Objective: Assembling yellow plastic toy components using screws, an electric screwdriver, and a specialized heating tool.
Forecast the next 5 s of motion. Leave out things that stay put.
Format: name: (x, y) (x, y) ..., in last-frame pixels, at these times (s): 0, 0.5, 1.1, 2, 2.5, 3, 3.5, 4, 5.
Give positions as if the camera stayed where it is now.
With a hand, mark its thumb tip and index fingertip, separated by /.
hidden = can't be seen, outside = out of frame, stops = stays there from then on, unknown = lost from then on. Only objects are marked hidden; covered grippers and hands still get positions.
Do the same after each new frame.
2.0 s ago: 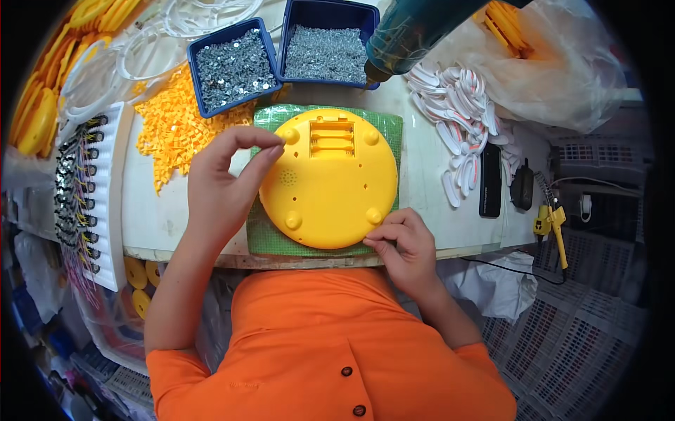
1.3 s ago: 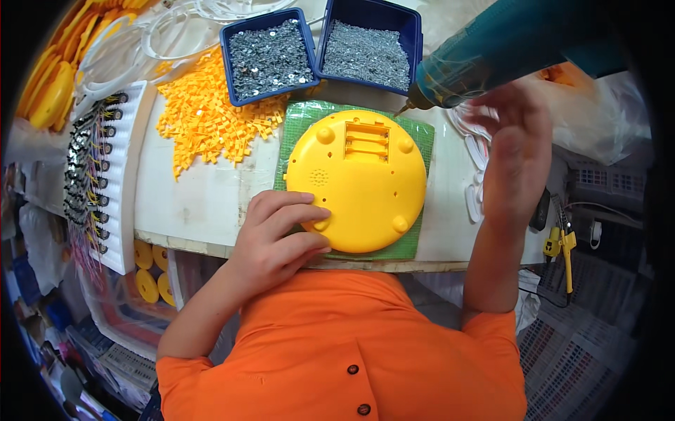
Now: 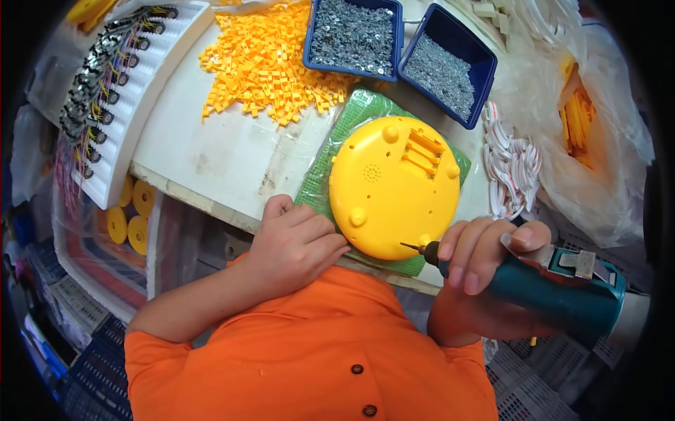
assembled round yellow toy base: (394, 188) (394, 188) (394, 188) (394, 188) (395, 188) (396, 189) (397, 188) (397, 188) (392, 209)
teal electric screwdriver: (533, 286) (532, 287) (534, 288) (476, 335) (518, 294) (524, 287) (525, 284) (525, 281) (533, 235)
left hand: (339, 252)/(338, 243) (340, 250)/(338, 246) (331, 255)/(335, 248) (341, 260)/(343, 250) (343, 248)/(349, 243) (347, 247)/(350, 235) (347, 245)/(348, 227) (347, 241)/(364, 220) (434, 182)/(433, 146)
right hand: (520, 287)/(513, 240) (539, 285)/(519, 242) (538, 291)/(513, 251) (463, 332)/(451, 309) (529, 354)/(508, 239) (517, 272)/(508, 232) (522, 266)/(508, 228) (519, 271)/(508, 227) (563, 271)/(521, 184)

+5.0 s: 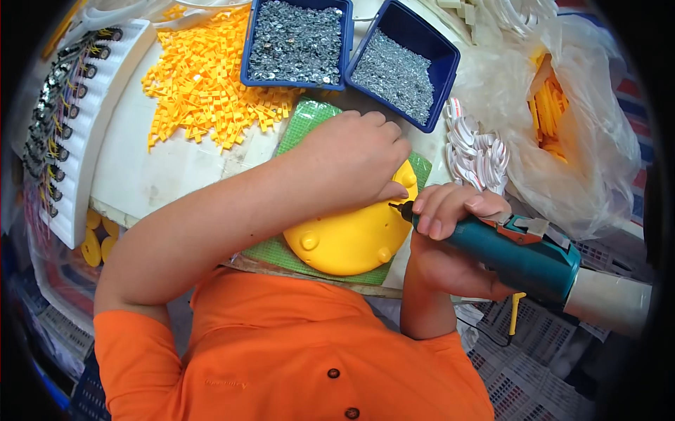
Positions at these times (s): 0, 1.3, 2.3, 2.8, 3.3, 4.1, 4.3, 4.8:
assembled round yellow toy base: (350, 218) (357, 211) (344, 205) (352, 213) (347, 208) (358, 204) (360, 198) (357, 192)
teal electric screwdriver: (498, 246) (470, 296) (426, 169) (483, 126) (474, 137) (455, 116) (454, 111) (457, 110)
left hand: (391, 190)/(388, 151) (386, 181)/(382, 148) (324, 197)/(310, 132) (362, 160)/(362, 116) (363, 157)/(359, 117) (373, 153)/(371, 114) stops
right hand: (530, 285)/(481, 201) (430, 272)/(434, 239) (505, 211)/(360, 116) (543, 173)/(437, 67) (521, 171)/(399, 71) (484, 128)/(419, 73) (487, 120)/(419, 70) (488, 116)/(420, 70)

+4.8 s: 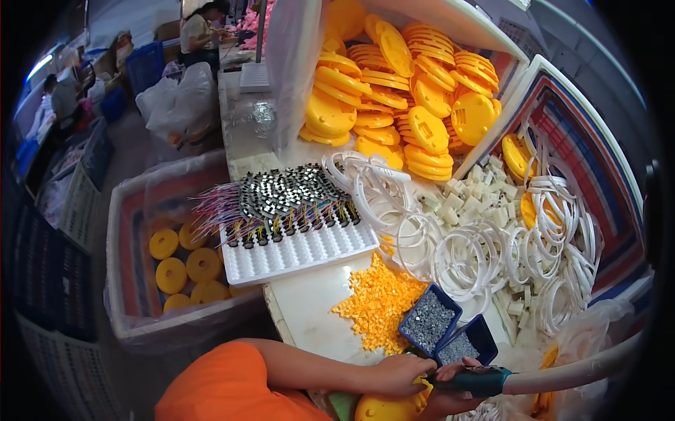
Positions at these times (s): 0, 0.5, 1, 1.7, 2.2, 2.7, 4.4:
teal electric screwdriver: (477, 381) (476, 381) (476, 381) (474, 377) (506, 402) (493, 417) outside
left hand: (422, 389)/(432, 370) (422, 388)/(433, 370) (423, 388)/(433, 370) (423, 386)/(434, 367) (413, 387)/(423, 367) (422, 417)/(430, 395) outside
right hand: (490, 386)/(471, 358) (488, 386)/(469, 358) (487, 386)/(469, 359) (485, 390)/(477, 361) (509, 419)/(511, 379) outside/(492, 388) outside

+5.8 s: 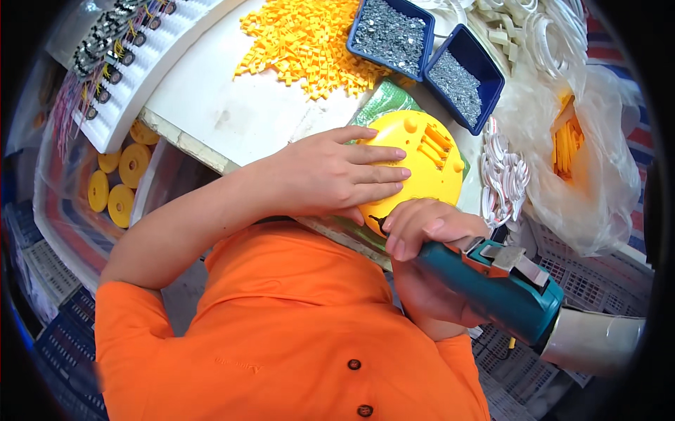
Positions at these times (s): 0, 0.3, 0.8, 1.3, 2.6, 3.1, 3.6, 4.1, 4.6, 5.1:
assembled round yellow toy base: (407, 177) (411, 177) (407, 171) (409, 172) (406, 169) (396, 168) (409, 173) (468, 165) (472, 158) (408, 184)
teal electric screwdriver: (480, 282) (502, 281) (509, 220) (561, 231) (543, 170) (507, 156) (584, 161) (565, 174) stops
left hand: (361, 214)/(399, 184) (366, 218)/(397, 185) (362, 213)/(377, 186) (362, 230)/(380, 191) (380, 163)/(380, 115) (385, 164)/(382, 108) (367, 204)/(406, 154) (449, 176)/(444, 123) (441, 162)/(463, 112) (436, 103)/(418, 108)
right hand: (465, 294)/(439, 225) (525, 320)/(477, 221) (541, 256)/(491, 148) (574, 259)/(559, 161) (582, 204)/(519, 85) (548, 180)/(459, 82) (619, 211)/(573, 79) (489, 207)/(502, 162) (491, 200)/(498, 158) (465, 137)/(444, 135)

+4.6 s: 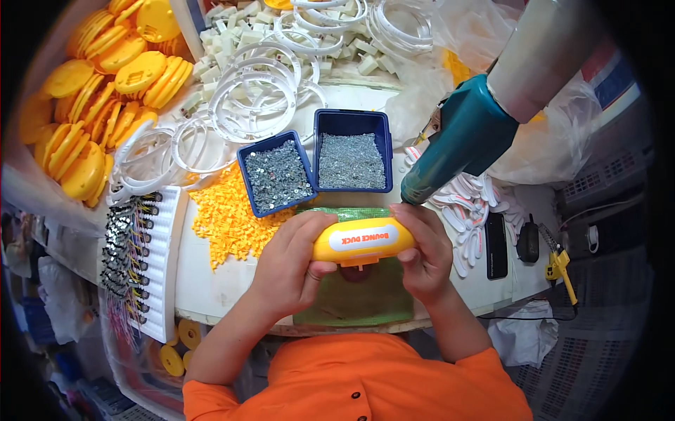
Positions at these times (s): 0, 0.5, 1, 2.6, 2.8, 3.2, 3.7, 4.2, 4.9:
assembled round yellow toy base: (362, 241) (354, 274) (354, 293) (350, 316) (349, 316) (349, 313) (329, 258) (86, 343) (206, 356)
left hand: (339, 263)/(332, 216) (324, 213)/(327, 215) (327, 244)/(326, 247) (328, 355)/(342, 353) (327, 355)/(341, 353) (327, 352)/(339, 348) (319, 289)/(299, 238) (100, 391)/(95, 381) (200, 357)/(194, 362)
right hand: (396, 259)/(393, 213) (373, 206)/(365, 211) (374, 237)/(368, 243) (383, 288)/(371, 274) (383, 293)/(370, 283) (366, 295)/(361, 279) (360, 265)/(351, 234) (308, 288)/(289, 272) (284, 319)/(253, 303)

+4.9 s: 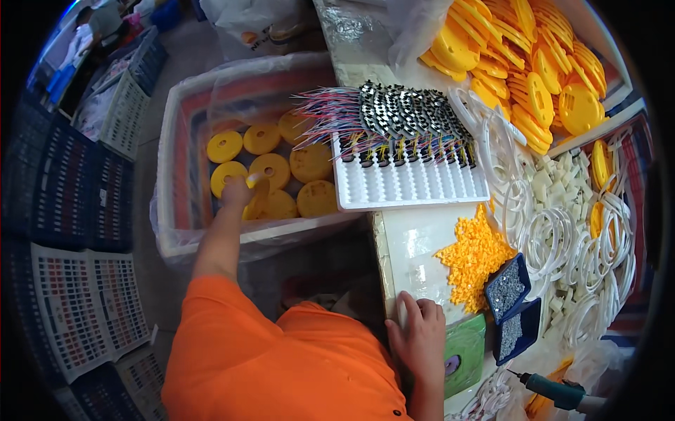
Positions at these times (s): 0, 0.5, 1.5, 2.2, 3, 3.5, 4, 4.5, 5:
assembled round yellow toy base: (256, 196) (280, 162) (280, 162) (280, 162) (280, 162) (280, 162) (280, 162) (280, 162) hidden
round yellow plastic half shell: (539, 100) (539, 100) (539, 100) (542, 105) (458, 356) (451, 360) stops
left hand: (254, 190)/(244, 182) (278, 196)/(272, 189) (515, 141)/(518, 136) (537, 94)/(533, 90) (404, 367)/(413, 375) (393, 343)/(400, 350) (420, 350)/(426, 346) (421, 353)/(425, 349) (408, 347)/(419, 347)
right hand: (393, 325)/(406, 296) (393, 323)/(409, 293) (427, 337)/(435, 330) (427, 338)/(425, 335) (468, 389)/(473, 383) (516, 357)/(521, 354) (550, 311)/(555, 305) (551, 313)/(554, 308) (550, 348)/(555, 345)

